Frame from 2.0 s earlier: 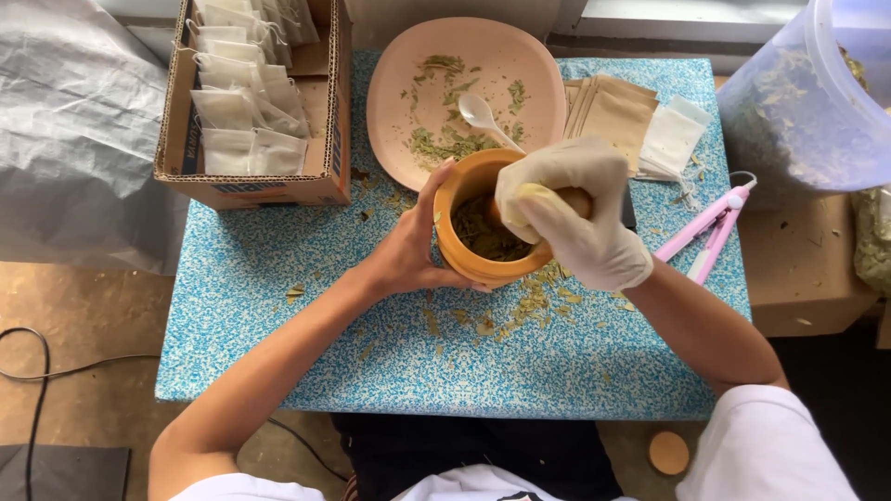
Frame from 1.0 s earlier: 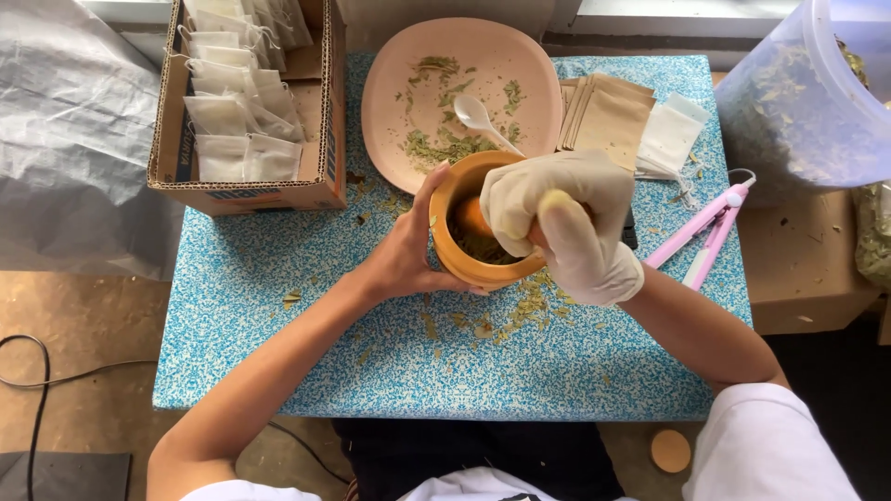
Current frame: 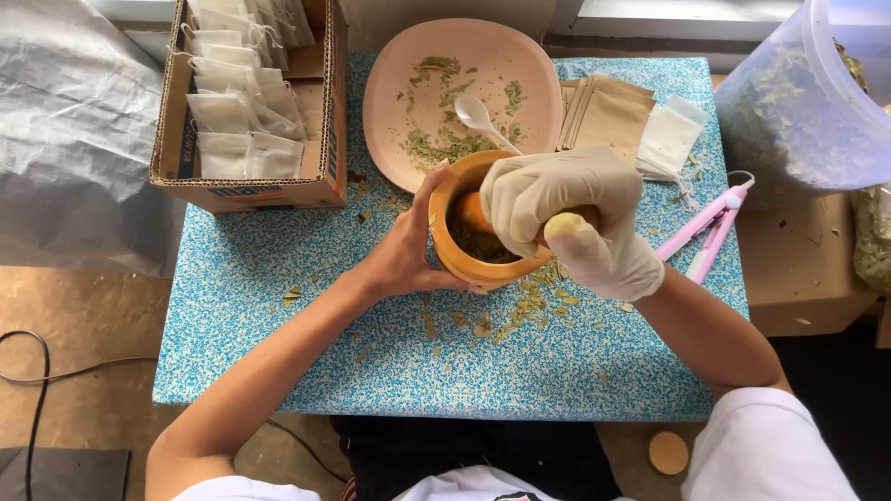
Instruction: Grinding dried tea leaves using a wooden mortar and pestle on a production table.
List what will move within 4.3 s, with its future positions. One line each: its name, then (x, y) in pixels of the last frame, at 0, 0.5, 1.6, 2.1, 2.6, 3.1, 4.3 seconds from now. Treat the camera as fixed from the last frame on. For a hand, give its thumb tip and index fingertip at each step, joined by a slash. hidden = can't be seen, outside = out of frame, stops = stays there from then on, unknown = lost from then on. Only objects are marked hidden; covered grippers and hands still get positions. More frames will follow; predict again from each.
right hand: (547, 228)/(519, 249) (484, 219)/(502, 248) (502, 200)/(541, 244) (475, 190)/(513, 236) (496, 201)/(547, 251) (481, 216)/(507, 259) (520, 181)/(536, 227)

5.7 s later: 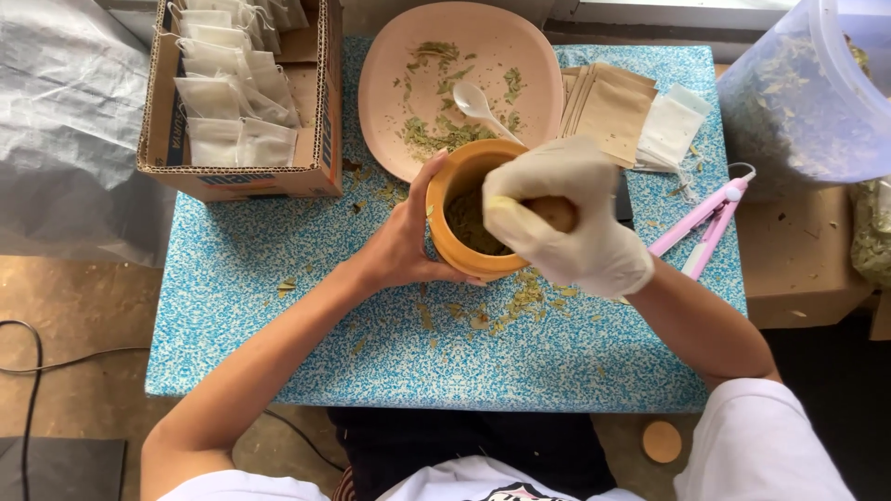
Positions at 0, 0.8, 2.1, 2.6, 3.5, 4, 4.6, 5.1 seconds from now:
wooden pestle: (537, 212) (544, 202) (517, 205) (521, 210) (530, 199) (541, 201) (542, 200) (534, 193)
right hand: (481, 195)/(503, 237) (487, 188)/(517, 238) (538, 177)/(527, 235) (577, 165)/(543, 222) (521, 151)/(534, 211) (516, 178)/(542, 234) (505, 191)/(542, 250) (487, 172)/(533, 229)

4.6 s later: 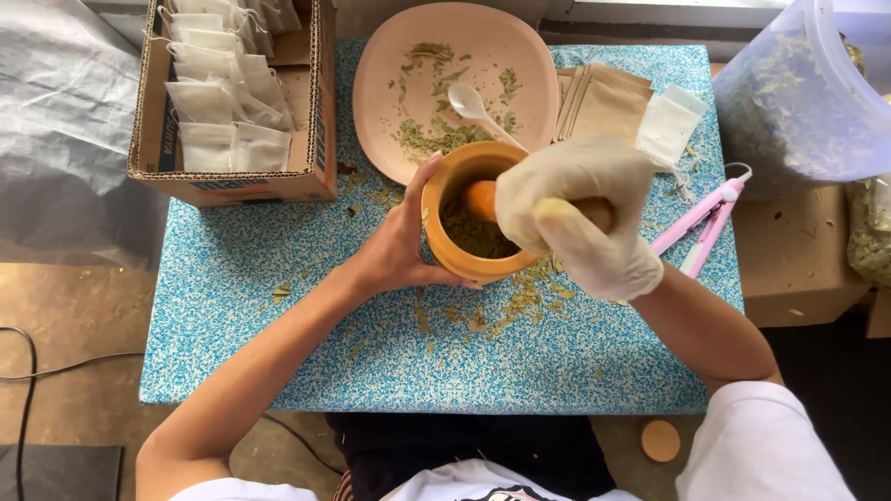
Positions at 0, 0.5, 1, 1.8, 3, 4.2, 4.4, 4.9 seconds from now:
wooden pestle: (537, 207) (529, 200) (545, 197) (522, 227) (524, 222) (529, 202) (521, 199) (527, 214)
right hand: (499, 199)/(538, 257) (482, 180)/(528, 236) (515, 176)/(551, 234) (477, 214)/(508, 257) (500, 210)/(536, 250) (494, 187)/(526, 251) (483, 178)/(513, 237) (509, 184)/(540, 234)

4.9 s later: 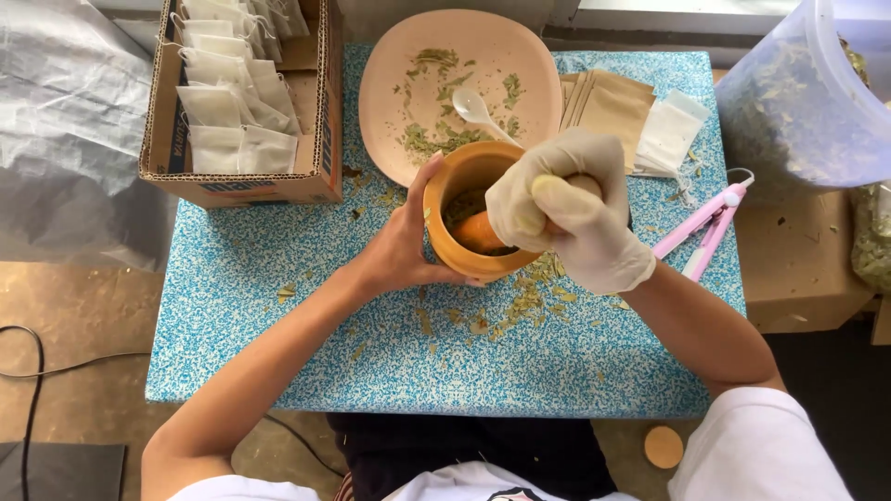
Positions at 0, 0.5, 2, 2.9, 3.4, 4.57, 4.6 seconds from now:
wooden pestle: (526, 216) (529, 203) (531, 231) (544, 230) (531, 215) (504, 239) (503, 240)
right hand: (509, 186)/(539, 235) (501, 183)/(534, 239) (480, 213)/(510, 264) (499, 213)/(531, 272) (481, 200)/(516, 263) (455, 258)/(482, 269) (444, 262)/(472, 263)

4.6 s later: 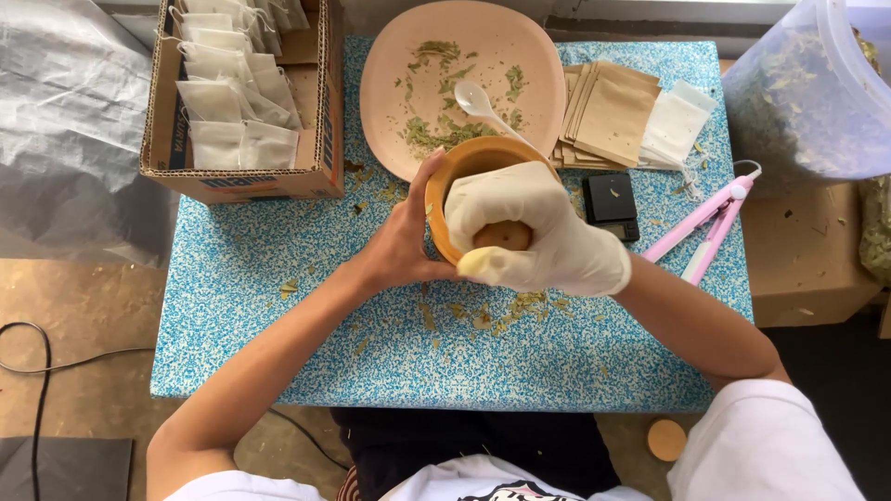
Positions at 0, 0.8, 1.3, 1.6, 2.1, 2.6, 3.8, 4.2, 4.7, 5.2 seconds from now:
wooden pestle: (501, 232) (512, 208) (511, 202) (515, 200) (535, 198) (520, 192) (529, 183) (510, 187) (501, 177) (523, 180)
right hand: (441, 256)/(470, 257) (503, 180)/(521, 235) (468, 144)/(498, 202) (464, 164)/(500, 215) (519, 187)/(549, 237) (482, 170)/(523, 223) (489, 163)/(525, 218) (478, 167)/(508, 223) (490, 130)/(511, 193) (473, 184)/(505, 221)

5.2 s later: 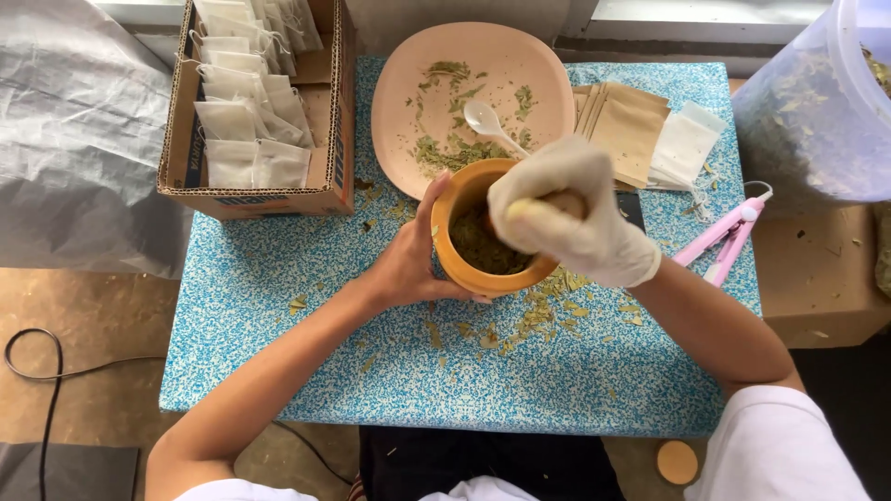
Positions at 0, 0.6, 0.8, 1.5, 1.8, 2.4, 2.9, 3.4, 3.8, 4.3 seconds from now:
wooden pestle: (537, 212) (533, 241) (550, 223) (539, 232) (540, 219) (549, 216) (541, 211) (554, 215) (539, 223) (542, 234)
right hand: (487, 215)/(519, 251) (468, 277)/(508, 256) (503, 243)/(524, 213) (506, 260)/(530, 243) (488, 231)/(529, 216) (497, 226)/(535, 208) (470, 219)/(509, 204) (517, 194)/(533, 231) (479, 222)/(504, 256) (527, 211)/(546, 252)

